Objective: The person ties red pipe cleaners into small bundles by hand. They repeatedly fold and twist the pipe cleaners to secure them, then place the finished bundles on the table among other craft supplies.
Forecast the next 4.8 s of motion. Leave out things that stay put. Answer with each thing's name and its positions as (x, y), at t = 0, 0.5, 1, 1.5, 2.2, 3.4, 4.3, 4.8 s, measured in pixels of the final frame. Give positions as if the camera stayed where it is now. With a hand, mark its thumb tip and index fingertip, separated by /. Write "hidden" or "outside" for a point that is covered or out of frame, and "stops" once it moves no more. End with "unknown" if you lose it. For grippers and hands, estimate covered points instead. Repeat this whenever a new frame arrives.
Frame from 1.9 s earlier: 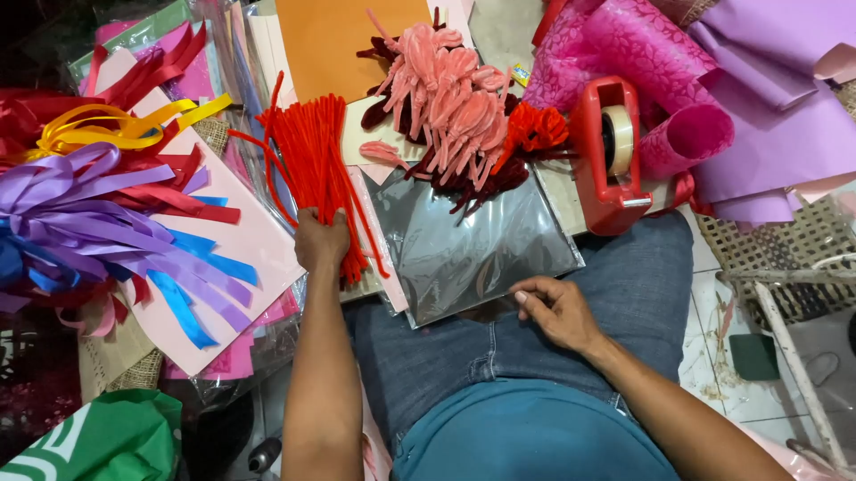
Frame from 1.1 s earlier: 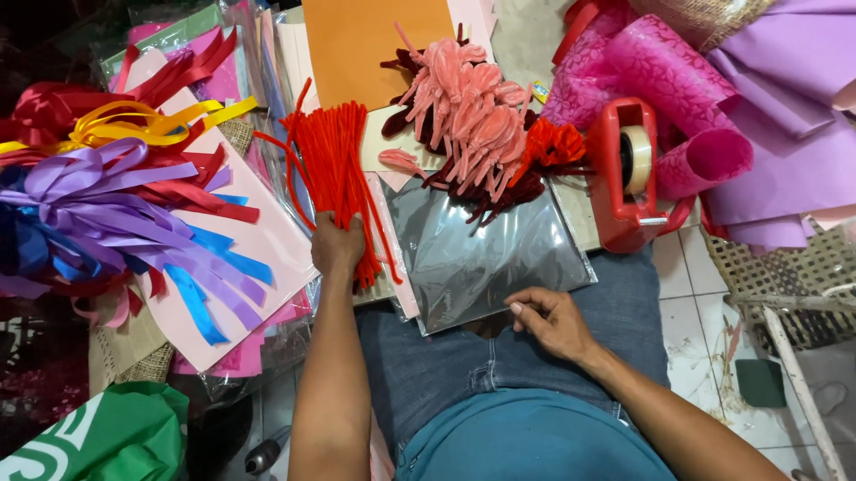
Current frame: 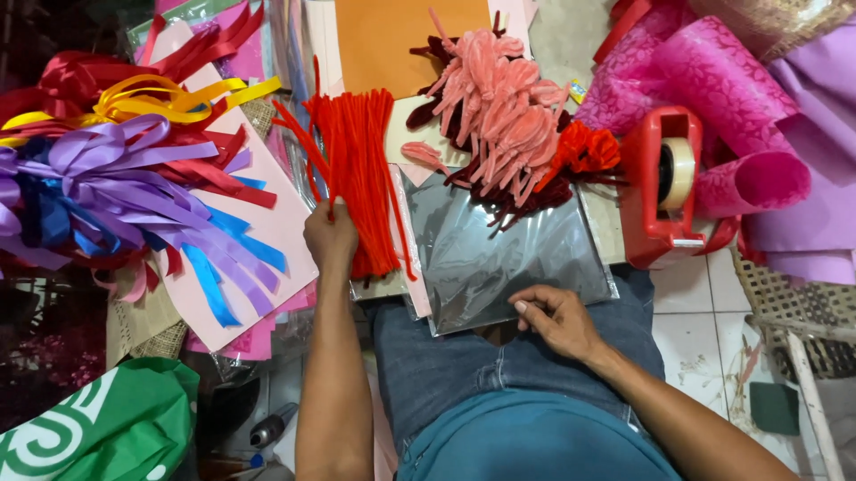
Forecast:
red pipe cleaner: (321, 167) (423, 227) (476, 241) (484, 245) (486, 245) (505, 238) (490, 254) (492, 230)
red pipe cleaner: (326, 171) (432, 231) (482, 240) (498, 240) (494, 245) (510, 239) (497, 251) (497, 229)
left hand: (340, 201)/(347, 206) (428, 232)/(442, 239) (477, 253)/(497, 266) (489, 252)/(505, 271) (490, 247)/(507, 252) (496, 253)/(515, 254) (483, 254)/(491, 263) (475, 247)/(490, 251)
right hand: (519, 302)/(509, 299) (490, 231)/(476, 225) (477, 230)/(463, 229) (495, 196)/(477, 191) (491, 201)/(466, 201) (522, 170)/(501, 174) (500, 249)/(512, 258) (511, 231)/(501, 237)

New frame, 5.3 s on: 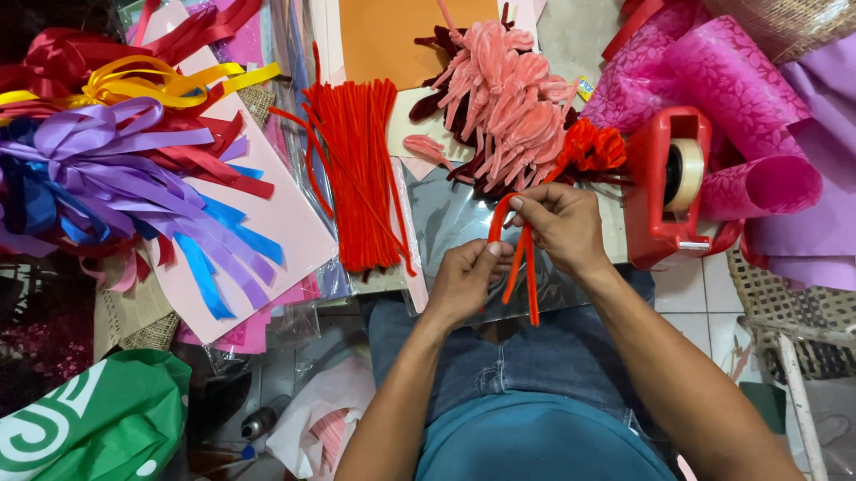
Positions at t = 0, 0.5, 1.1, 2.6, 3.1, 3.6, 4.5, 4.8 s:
red pipe cleaner: (503, 206) (495, 211) (488, 215) (477, 206) (475, 209) (483, 211) stops
red pipe cleaner: (508, 204) (501, 209) (493, 212) (486, 206) (487, 209) (491, 211) stops
left hand: (497, 244)/(513, 249) (509, 241)/(522, 259) (505, 241)/(516, 263) (490, 226)/(497, 238) (481, 230)/(492, 245) (491, 227)/(506, 248) (497, 271)/(497, 272) (503, 269)/(499, 270)
right hand: (514, 197)/(513, 194) (507, 206)/(506, 204) (496, 216)/(492, 208) (492, 258)/(494, 257) (492, 259)/(493, 259) (488, 263)/(489, 262) (494, 257)/(496, 255) (493, 257)/(495, 258)

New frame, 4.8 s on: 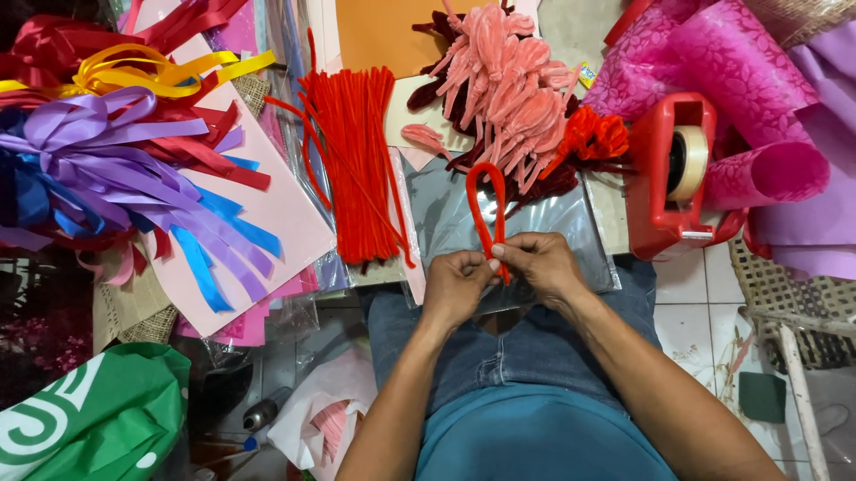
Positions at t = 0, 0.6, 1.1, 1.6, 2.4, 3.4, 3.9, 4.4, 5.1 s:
red pipe cleaner: (483, 207) (476, 212) (474, 215) (474, 208) (452, 216) (453, 220) (446, 227) (451, 225) (459, 240)
red pipe cleaner: (492, 207) (485, 212) (484, 212) (481, 206) (457, 212) (457, 217) (449, 224) (455, 222) (463, 239)
left hand: (502, 260)/(499, 261) (502, 266)/(500, 268) (501, 266)/(501, 269) (497, 258)/(496, 262) (500, 247)/(491, 247) (488, 236)/(493, 268) (461, 212)/(488, 240) (471, 212)/(490, 252) (377, 200)/(433, 191)
right hand: (492, 248)/(494, 249) (494, 237)/(495, 238) (496, 234)/(495, 240) (488, 239)/(482, 235) (488, 267)/(480, 227) (497, 249)/(481, 232) (491, 261)/(478, 257) (489, 264)/(483, 273) (491, 277)/(489, 292)

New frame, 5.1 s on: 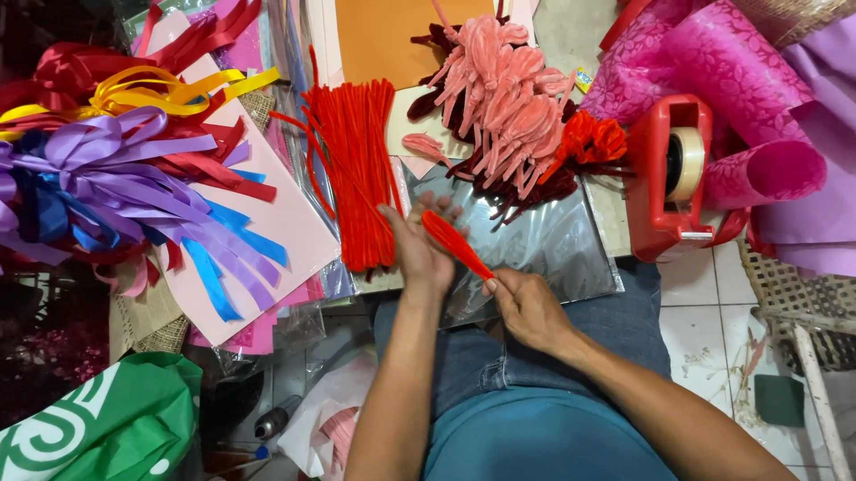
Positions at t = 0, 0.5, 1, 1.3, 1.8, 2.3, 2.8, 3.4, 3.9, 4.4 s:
red pipe cleaner: (457, 246) (470, 268) (460, 252) (462, 241) (458, 248) (450, 252) (452, 257) (476, 232) (491, 264) (502, 256)
red pipe cleaner: (461, 244) (474, 268) (464, 251) (466, 239) (462, 247) (454, 251) (456, 255) (480, 232) (495, 264) (506, 256)
left hand: (375, 208)/(430, 198) (415, 217)/(440, 230) (416, 207)/(449, 219) (404, 210)/(452, 198) (419, 210)/(446, 208) (409, 212)/(429, 214) (409, 212)/(430, 219) (480, 241)/(470, 226) (490, 243)/(494, 246) (495, 246)/(498, 249)
right hand: (490, 281)/(489, 297) (486, 285)/(484, 300) (487, 282)/(484, 303) (495, 279)/(486, 301) (487, 286)/(482, 306) (479, 288)/(474, 312) (478, 291)/(473, 314) (479, 259)/(476, 246) (489, 230)/(477, 231) (495, 228)/(485, 226)

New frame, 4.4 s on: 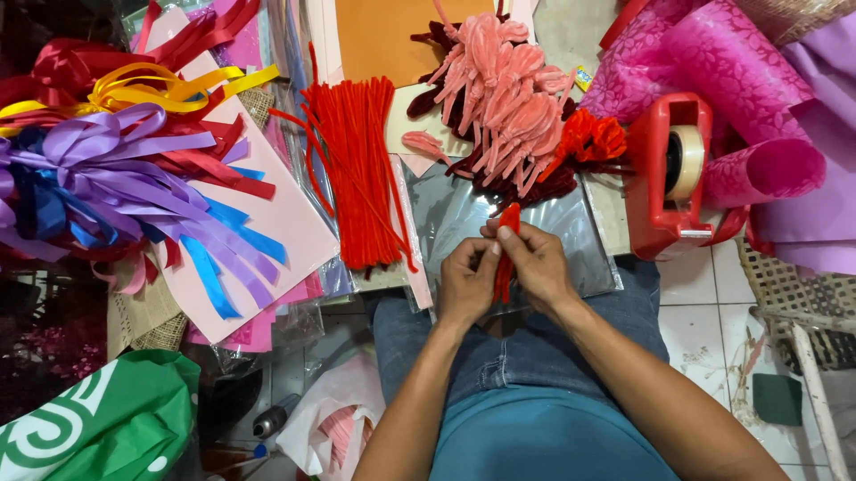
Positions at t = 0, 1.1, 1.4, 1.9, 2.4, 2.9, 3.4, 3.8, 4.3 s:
red pipe cleaner: (504, 254) (493, 257) (502, 264) (496, 257) (490, 251) (499, 264) (424, 255) (496, 267) (498, 271)
red pipe cleaner: (508, 254) (503, 257) (514, 264) (514, 260) (499, 244) (504, 251) (532, 241) (536, 277) (522, 281)
left hand: (497, 244)/(500, 247) (486, 240)/(493, 244) (498, 244)/(506, 248) (492, 240)/(493, 231) (491, 241)/(492, 228) (486, 237)/(486, 236) (389, 215)/(396, 219) (486, 232)/(481, 225) (504, 245)/(506, 240)
right hand: (497, 225)/(487, 224) (502, 225)/(498, 211) (496, 229)/(497, 213) (497, 225)/(497, 219) (490, 239)/(498, 230) (495, 232)/(494, 226) (579, 199)/(571, 195) (497, 234)/(495, 222) (504, 220)/(502, 219)

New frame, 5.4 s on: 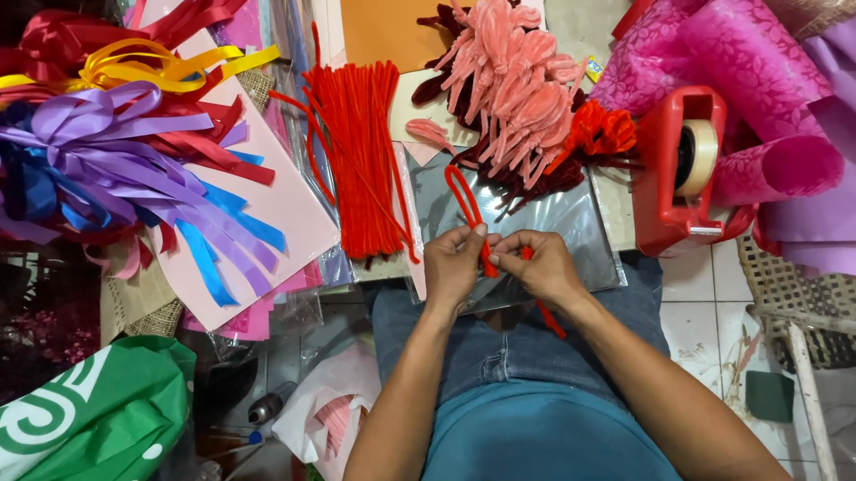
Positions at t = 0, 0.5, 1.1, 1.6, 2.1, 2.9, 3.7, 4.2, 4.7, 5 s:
red pipe cleaner: (472, 219) (507, 221) (520, 238) (524, 238) (522, 239) (513, 230) (514, 240) (501, 260) (497, 251) (504, 257)
red pipe cleaner: (542, 302) (550, 268) (543, 262) (538, 262) (533, 249) (529, 292) (570, 272) (605, 252) (553, 290) (582, 289)
left hand: (488, 224)/(490, 224) (502, 251)/(508, 253) (513, 266)/(511, 294) (511, 270)/(525, 298) (515, 276)/(526, 313) (512, 272)/(523, 277) (501, 263)/(508, 265) (496, 263)/(501, 263) (492, 260)/(496, 256) (497, 260)/(498, 256)
right hand: (486, 257)/(489, 248) (520, 205)/(513, 200) (529, 195)/(526, 198) (533, 185)/(534, 196) (529, 183)/(531, 198) (505, 230)/(512, 242) (525, 210)/(529, 194) (514, 263)/(514, 266) (512, 252)/(505, 246) (513, 257)/(506, 253)

